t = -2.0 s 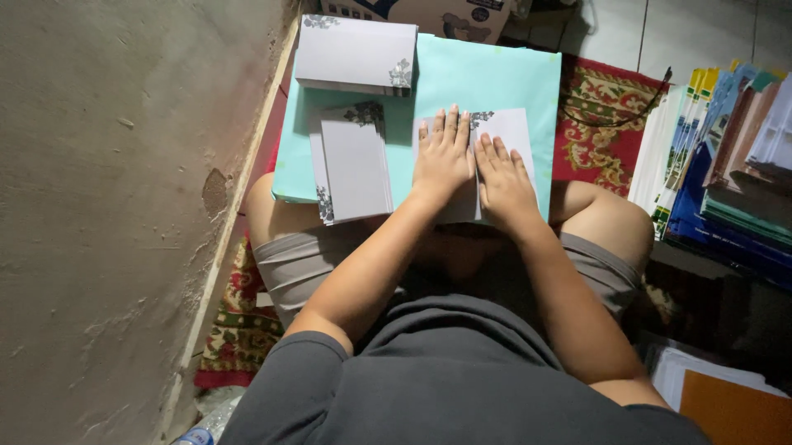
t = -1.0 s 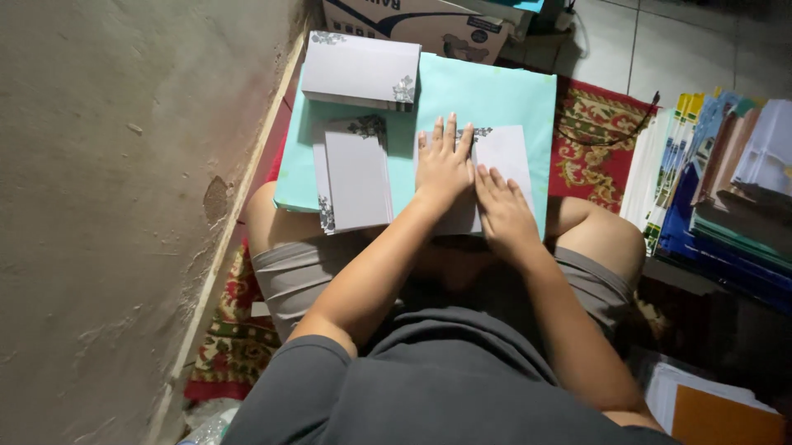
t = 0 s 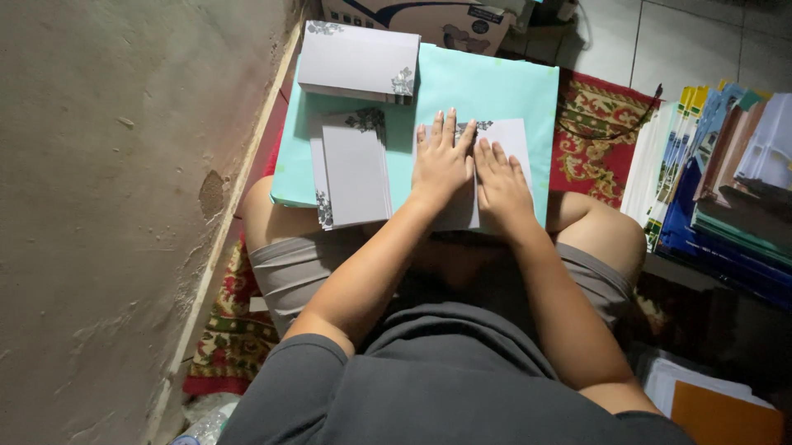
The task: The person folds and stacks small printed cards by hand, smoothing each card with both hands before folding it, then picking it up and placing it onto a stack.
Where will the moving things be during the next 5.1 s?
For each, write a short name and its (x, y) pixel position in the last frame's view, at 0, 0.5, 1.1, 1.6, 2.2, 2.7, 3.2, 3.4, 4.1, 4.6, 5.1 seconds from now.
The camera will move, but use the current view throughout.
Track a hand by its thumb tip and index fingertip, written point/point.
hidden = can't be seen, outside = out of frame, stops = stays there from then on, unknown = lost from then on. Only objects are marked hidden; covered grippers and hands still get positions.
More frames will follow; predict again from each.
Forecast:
right hand: (483, 185)/(475, 146) (482, 194)/(477, 154) (482, 195)/(475, 154) (478, 170)/(473, 132) (474, 167)/(473, 132) (483, 190)/(476, 152) (479, 177)/(476, 139) (480, 183)/(476, 144) (473, 160)/(473, 128) (475, 168)/(475, 135) (480, 174)/(475, 138)

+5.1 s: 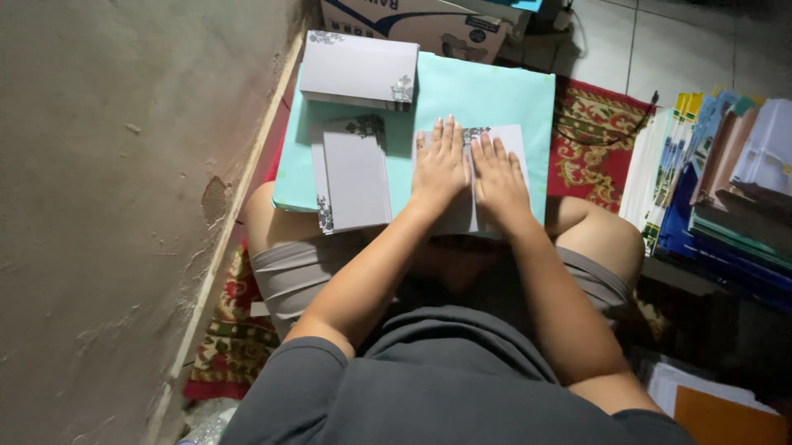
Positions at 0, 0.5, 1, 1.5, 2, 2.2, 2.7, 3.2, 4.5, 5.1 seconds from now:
white floral-print card: (443, 180) (444, 181) (443, 183) (444, 180) (444, 180) (444, 180) (443, 179) (452, 177) (357, 176) (351, 184)
left hand: (466, 156)/(460, 126) (463, 157)/(459, 125) (463, 158)/(459, 124) (464, 156)/(458, 123) (463, 156)/(459, 122) (462, 155)/(457, 123) (464, 153)/(458, 123) (477, 238)/(486, 185) (386, 241)/(395, 215) (475, 190)/(476, 154)
right hand: (479, 178)/(474, 143) (478, 176)/(474, 140) (479, 179)/(473, 141) (478, 176)/(474, 140) (479, 195)/(473, 159) (481, 201)/(472, 164) (480, 173)/(470, 132) (489, 161)/(484, 127) (482, 163)/(479, 140) (481, 162)/(478, 143)

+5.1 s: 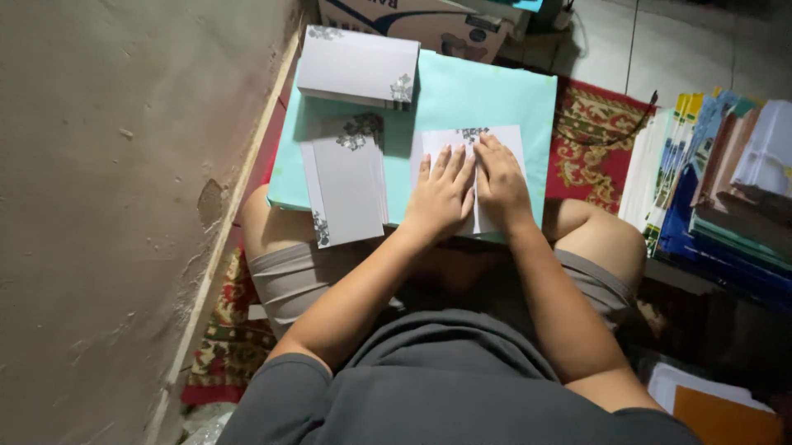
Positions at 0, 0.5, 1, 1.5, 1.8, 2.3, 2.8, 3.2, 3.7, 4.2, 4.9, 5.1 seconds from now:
white floral-print card: (473, 179) (472, 178) (475, 178) (463, 179) (468, 177) (457, 178) (445, 180) stops
left hand: (472, 192)/(473, 157) (477, 195)/(472, 158) (477, 192)/(472, 158) (480, 185)/(472, 161) (484, 189)/(472, 161) (464, 183)/(450, 133) (461, 171)/(461, 153) (471, 167)/(470, 134) (462, 170)/(463, 132) (465, 171)/(464, 131) (460, 164)/(451, 131) (457, 166)/(451, 130)
right hand: (478, 164)/(475, 145) (508, 186)/(521, 162) (525, 181)/(530, 159) (488, 194)/(479, 182) (510, 185)/(496, 176) (474, 198)/(474, 167) (478, 207)/(467, 170) (478, 213)/(472, 172) (474, 191)/(468, 153) (476, 208)/(468, 165) (477, 198)/(468, 159) (473, 174)/(463, 134)

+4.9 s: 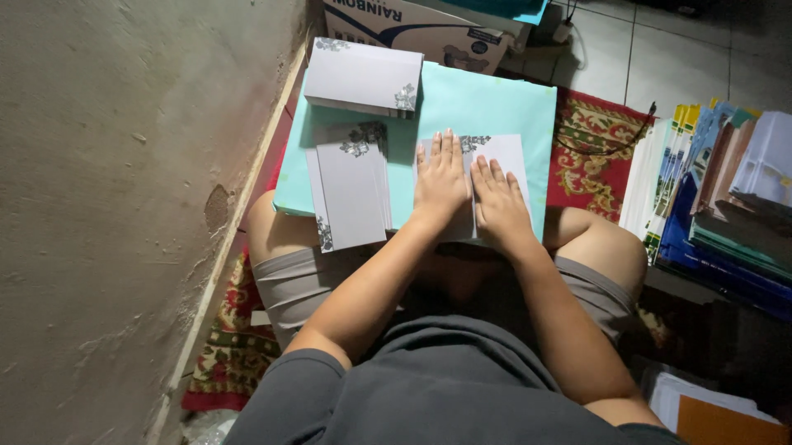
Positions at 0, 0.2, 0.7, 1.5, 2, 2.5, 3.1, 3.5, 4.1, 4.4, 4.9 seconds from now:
right hand: (482, 204)/(473, 166) (478, 180)/(469, 141) (484, 227)/(477, 185) (486, 239)/(478, 196) (473, 175)/(463, 137) (485, 235)/(473, 193) (476, 190)/(465, 150) (482, 212)/(468, 173) (476, 188)/(471, 147) (478, 199)/(473, 158) (477, 195)/(472, 157)

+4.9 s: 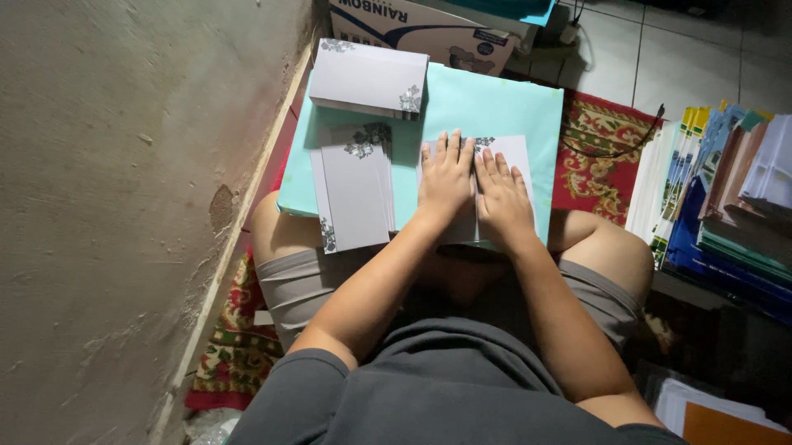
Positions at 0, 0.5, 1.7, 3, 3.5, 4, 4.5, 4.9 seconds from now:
right hand: (481, 197)/(476, 158) (482, 187)/(475, 153) (482, 209)/(477, 169) (480, 195)/(475, 155) (479, 177)/(472, 141) (480, 189)/(476, 155) (482, 200)/(476, 162) (480, 177)/(473, 141)

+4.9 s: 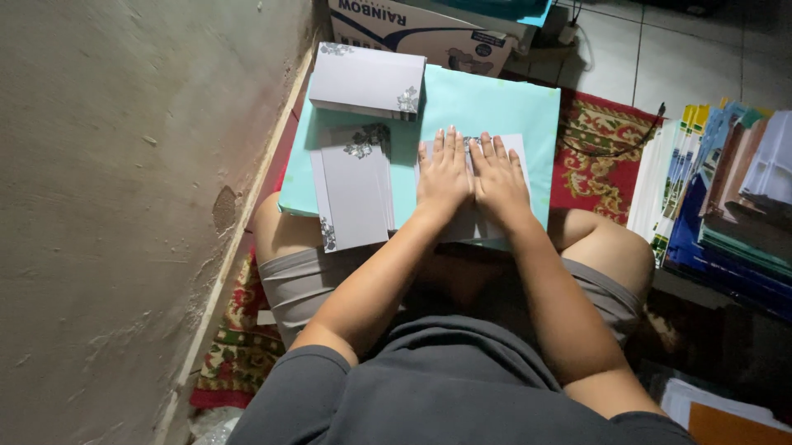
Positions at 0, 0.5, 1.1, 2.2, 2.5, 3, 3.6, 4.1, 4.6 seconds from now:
white floral-print card: (445, 189) (448, 189) (459, 193) (360, 182) stops
left hand: (465, 166)/(459, 135) (471, 172)/(472, 139) (471, 191)/(482, 171) (381, 234)/(390, 204) (485, 221)/(491, 187) (486, 203)/(484, 169) (494, 201)/(480, 176) (489, 188)/(479, 173) (466, 192)/(462, 153)
right hand: (479, 177)/(471, 142) (484, 216)/(477, 177) (498, 201)/(483, 191) (496, 198)/(489, 190) (493, 196)/(489, 187) (515, 202)/(533, 178) (526, 198)/(518, 177) (496, 208)/(486, 192) (479, 217)/(479, 181)

